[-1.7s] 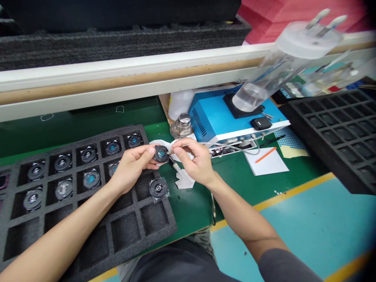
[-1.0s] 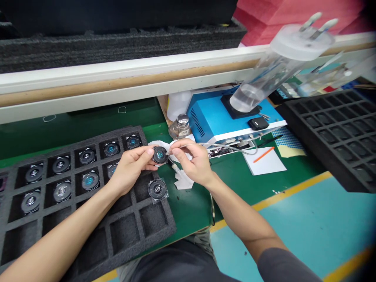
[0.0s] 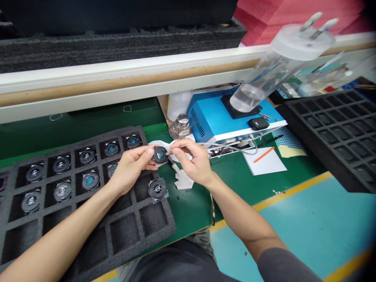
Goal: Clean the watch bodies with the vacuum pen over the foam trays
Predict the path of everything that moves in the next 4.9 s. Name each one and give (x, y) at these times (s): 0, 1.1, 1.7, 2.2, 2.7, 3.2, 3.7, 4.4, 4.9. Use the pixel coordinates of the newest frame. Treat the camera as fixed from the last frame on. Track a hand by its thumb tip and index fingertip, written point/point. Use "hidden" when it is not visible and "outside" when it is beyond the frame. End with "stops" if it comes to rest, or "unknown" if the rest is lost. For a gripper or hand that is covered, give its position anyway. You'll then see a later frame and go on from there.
right hand: (174, 150)/(171, 150) (173, 150)/(171, 151) (173, 150)/(171, 151) (174, 151)/(170, 151) (183, 147)/(181, 146) (183, 147)/(180, 147) (178, 151)/(174, 150) stops

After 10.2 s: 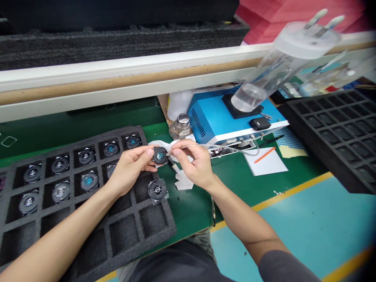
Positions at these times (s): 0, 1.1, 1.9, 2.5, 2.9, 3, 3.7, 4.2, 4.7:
round black watch body: (160, 155) (160, 155) (142, 142) (133, 153) (134, 155) (134, 155) (135, 152) (137, 153) (140, 158)
vacuum pen with clear tube: (225, 147) (225, 147) (238, 177) (232, 181) (232, 184) (232, 186) (240, 200) stops
syringe with black tip: (176, 168) (176, 168) (176, 168) (176, 168) (176, 168) (176, 168) (176, 168) (185, 170) (188, 135)
left hand: (158, 149)/(162, 147) (157, 149)/(161, 147) (136, 139)/(139, 138) (127, 152)/(128, 147) (126, 154)/(129, 148) (126, 154)/(129, 148) (128, 151)/(130, 148) (130, 153)/(133, 149) (134, 155)/(138, 152)
right hand: (175, 151)/(171, 151) (175, 151)/(171, 151) (186, 172)/(187, 164) (184, 178)/(181, 171) (180, 182)/(182, 171) (179, 181)/(183, 166) (215, 228)/(212, 227) (190, 176)/(188, 167) (214, 118)/(191, 122)

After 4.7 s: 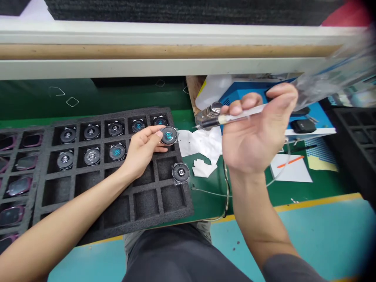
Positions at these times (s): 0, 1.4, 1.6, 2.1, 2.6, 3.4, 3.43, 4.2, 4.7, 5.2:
round black watch body: (169, 136) (168, 137) (158, 133) (155, 184) (152, 184) stops
round black watch body: (142, 150) (142, 150) (142, 150) (142, 150) (141, 151) (147, 144) (147, 148) (149, 157) stops
syringe with black tip: (238, 116) (242, 128) (264, 120) (268, 141) (239, 137) (218, 142) (218, 143) (175, 154) (173, 157) (168, 157)
left hand: (167, 131)/(167, 129) (167, 130)/(169, 128) (153, 131)/(157, 129) (159, 192)/(152, 175) (139, 152)/(133, 145) (150, 146)/(148, 136) (151, 146)/(151, 136) (155, 156)/(152, 145) stops
right hand: (288, 97)/(247, 101) (315, 101)/(269, 131) (329, 98)/(315, 103) (354, 126)/(320, 77) (331, 98)/(273, 69) unknown

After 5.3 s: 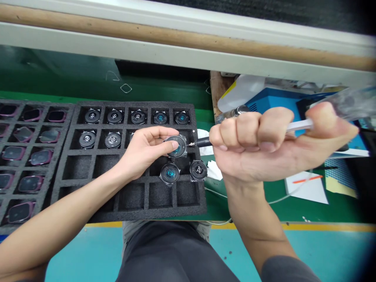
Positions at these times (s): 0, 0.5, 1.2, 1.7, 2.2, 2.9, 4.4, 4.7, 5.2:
round black watch body: (177, 146) (176, 145) (176, 146) (176, 145) (169, 132) (165, 125) (201, 140) (203, 142) (205, 143)
vacuum pen with clear tube: (271, 203) (271, 203) (271, 203) (271, 203) (271, 203) (271, 206) (269, 149) stops
syringe with black tip: (250, 134) (247, 135) (248, 134) (280, 116) (232, 156) (214, 160) stops
left hand: (184, 145)/(180, 135) (183, 145)/(179, 135) (183, 145)/(180, 135) (181, 144)/(177, 134) (173, 129)/(169, 122) (166, 132)/(166, 118) (205, 144)/(201, 132) (207, 145)/(204, 134) (210, 147)/(206, 133)

